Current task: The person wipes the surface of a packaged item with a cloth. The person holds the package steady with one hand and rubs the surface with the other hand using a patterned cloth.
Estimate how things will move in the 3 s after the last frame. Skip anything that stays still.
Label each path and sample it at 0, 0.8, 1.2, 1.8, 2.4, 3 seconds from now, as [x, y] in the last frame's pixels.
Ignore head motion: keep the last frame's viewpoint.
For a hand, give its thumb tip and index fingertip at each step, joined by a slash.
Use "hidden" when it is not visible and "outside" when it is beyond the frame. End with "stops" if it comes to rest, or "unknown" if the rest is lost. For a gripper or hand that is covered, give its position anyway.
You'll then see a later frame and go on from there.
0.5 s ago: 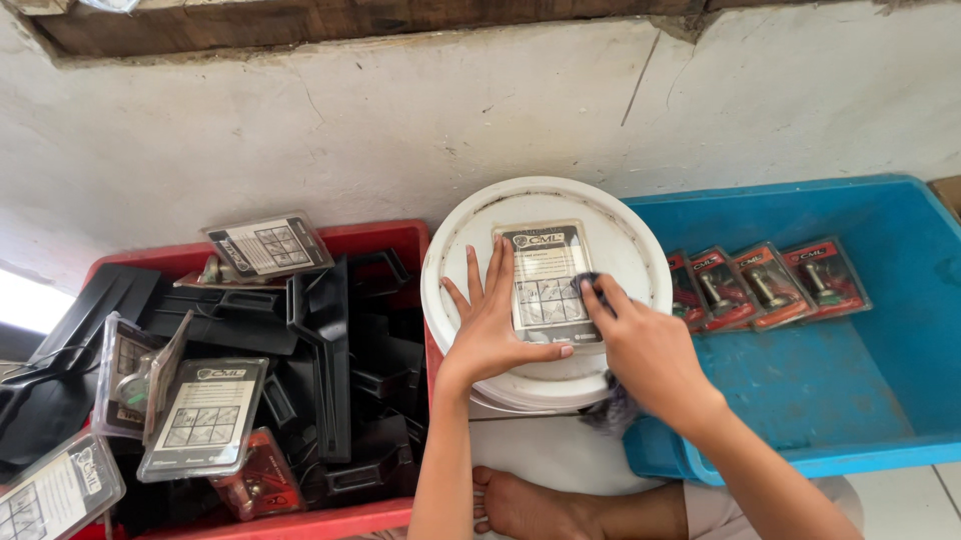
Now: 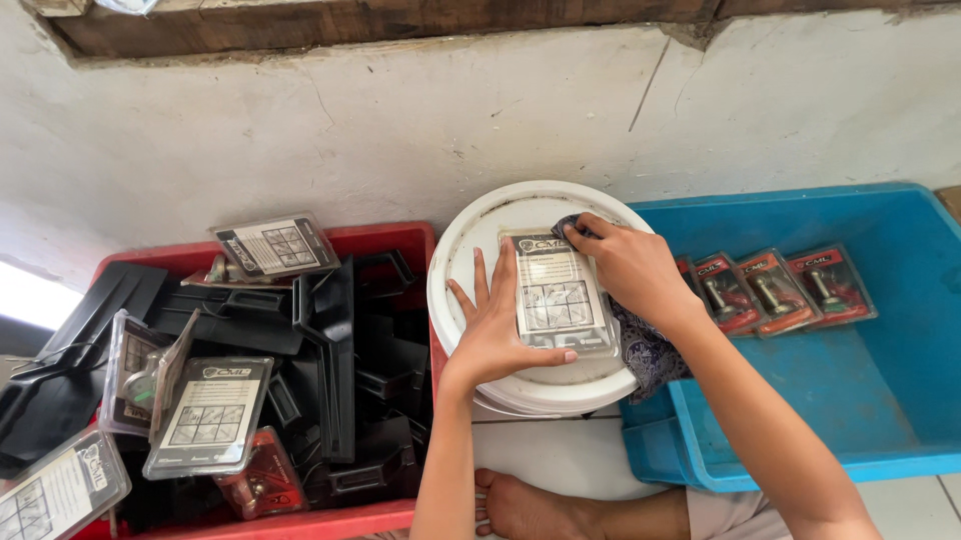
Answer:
dark patterned cloth: [643, 345] [645, 350] [641, 365] [623, 396] [643, 329] [639, 301]
right hand: [598, 247]/[568, 237] [613, 271]/[572, 256] [586, 285]/[545, 273] [622, 336]/[573, 331] [639, 195]/[613, 174] [653, 271]/[642, 276]

